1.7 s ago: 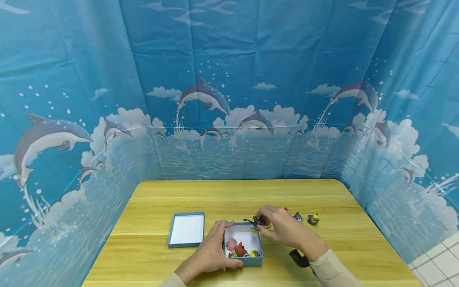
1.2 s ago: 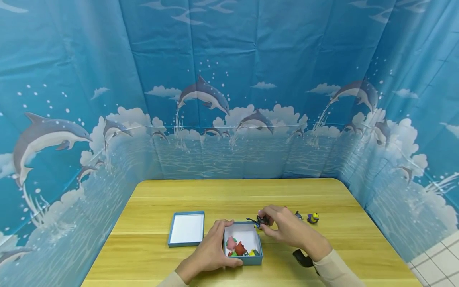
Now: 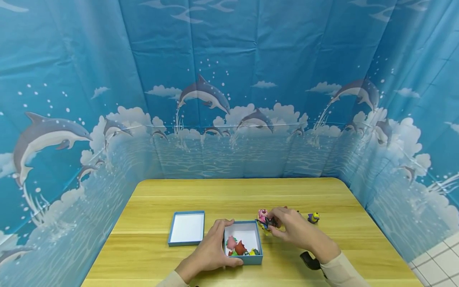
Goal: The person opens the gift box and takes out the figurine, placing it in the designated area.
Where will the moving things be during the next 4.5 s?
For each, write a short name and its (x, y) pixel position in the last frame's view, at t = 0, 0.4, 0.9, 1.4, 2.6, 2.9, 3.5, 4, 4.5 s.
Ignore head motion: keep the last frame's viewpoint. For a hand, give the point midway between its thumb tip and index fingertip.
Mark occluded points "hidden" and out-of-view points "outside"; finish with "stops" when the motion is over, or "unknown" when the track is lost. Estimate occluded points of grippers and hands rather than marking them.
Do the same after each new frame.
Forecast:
black and blue spiky figurine: (268, 224) (269, 227) (269, 229) (269, 232) stops
right hand: (275, 224) (276, 226) (275, 229) (274, 231) (273, 237) (274, 236) (272, 232) (269, 231) (260, 234)

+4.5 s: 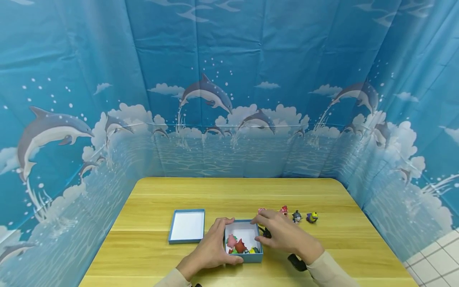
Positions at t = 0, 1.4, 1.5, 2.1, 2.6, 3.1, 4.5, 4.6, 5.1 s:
red-haired figurine in green: (239, 248) (239, 248) (239, 248) (237, 248) (237, 248) (238, 247) (238, 238) (238, 238) (240, 235)
right hand: (260, 232) (243, 249) (243, 249) (244, 250) (244, 250) (244, 248) (245, 238) (245, 237) (247, 234)

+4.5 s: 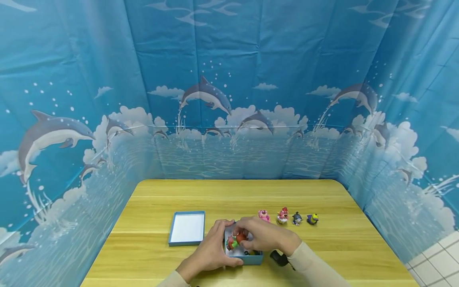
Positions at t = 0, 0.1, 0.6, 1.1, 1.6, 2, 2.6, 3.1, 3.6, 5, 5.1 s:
red-haired figurine in green: (237, 240) (238, 239) (240, 236) (243, 232) (246, 231) (251, 229) (258, 227) (265, 226) (272, 224) (286, 223) (287, 223)
right hand: (244, 240) (244, 239) (247, 236) (250, 233) (254, 231) (257, 229) (262, 226) (266, 222) (274, 220) (292, 223) (292, 223)

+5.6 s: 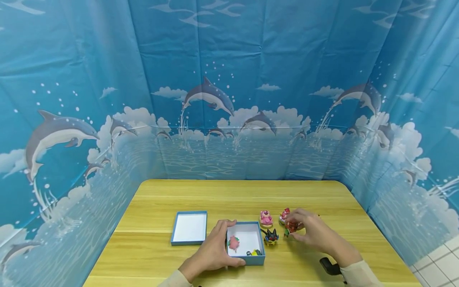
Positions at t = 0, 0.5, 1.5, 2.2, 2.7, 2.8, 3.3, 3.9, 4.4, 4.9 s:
right hand: (293, 229) (293, 236) (294, 238) (293, 236) (293, 235) (292, 234) (287, 231) (271, 232) (257, 240) (253, 246)

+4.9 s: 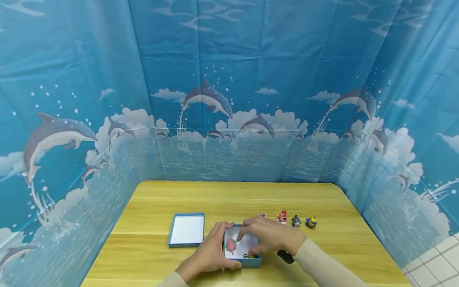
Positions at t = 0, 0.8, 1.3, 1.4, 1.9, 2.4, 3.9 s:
yellow and dark small figurine: (251, 256) (248, 255) (246, 254) (246, 253) (244, 250) (244, 248) (241, 241)

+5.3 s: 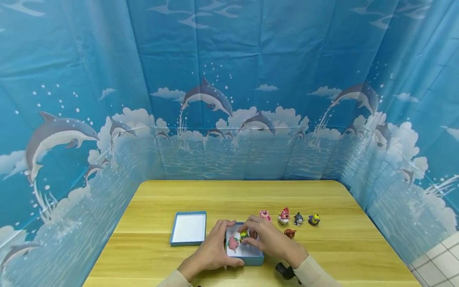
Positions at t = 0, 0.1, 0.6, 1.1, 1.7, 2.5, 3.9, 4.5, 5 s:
yellow and dark small figurine: (244, 236) (244, 237) (246, 234) (249, 233) (255, 232) (264, 230) (283, 224) (291, 222) (297, 222)
right hand: (248, 238) (248, 238) (249, 236) (252, 234) (258, 233) (266, 230) (286, 224) (292, 222) (299, 222)

